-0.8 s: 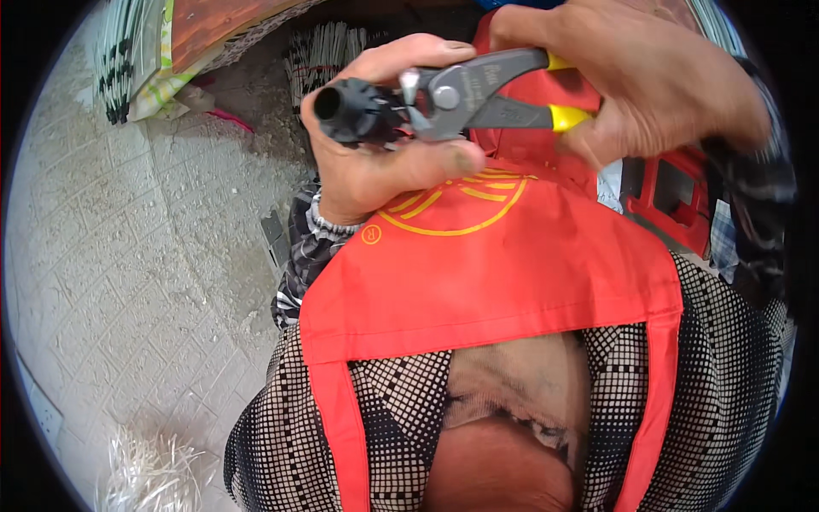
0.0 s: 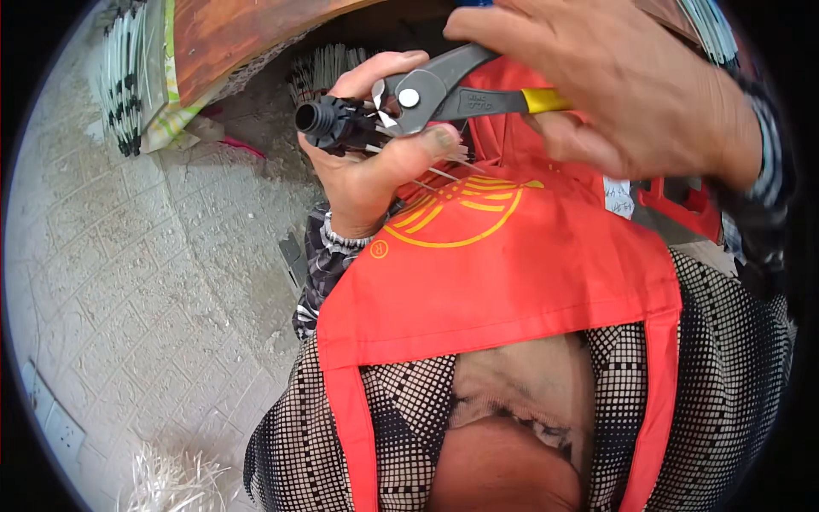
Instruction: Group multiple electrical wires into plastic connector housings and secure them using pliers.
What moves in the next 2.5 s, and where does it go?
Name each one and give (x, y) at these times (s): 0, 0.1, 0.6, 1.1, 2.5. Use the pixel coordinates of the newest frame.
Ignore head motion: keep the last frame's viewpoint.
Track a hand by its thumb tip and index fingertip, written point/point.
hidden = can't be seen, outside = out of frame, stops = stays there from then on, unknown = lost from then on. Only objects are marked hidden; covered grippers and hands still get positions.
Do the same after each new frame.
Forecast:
yellow-handled gray pliers: (463, 87) (469, 76) (465, 76) (461, 61) (416, 50)
black plastic connector with bundled wires: (348, 125) (351, 115) (354, 108) (362, 112) (351, 109)
left hand: (453, 144)/(415, 62) (448, 135)/(410, 53) (249, 180)/(381, 31) (235, 156)/(410, 37) (237, 128)/(377, 21)
right hand: (552, 130)/(510, 64) (535, 87)/(480, 19) (528, 72)/(477, 38) (517, 53)/outside (494, 36)/(502, 25)

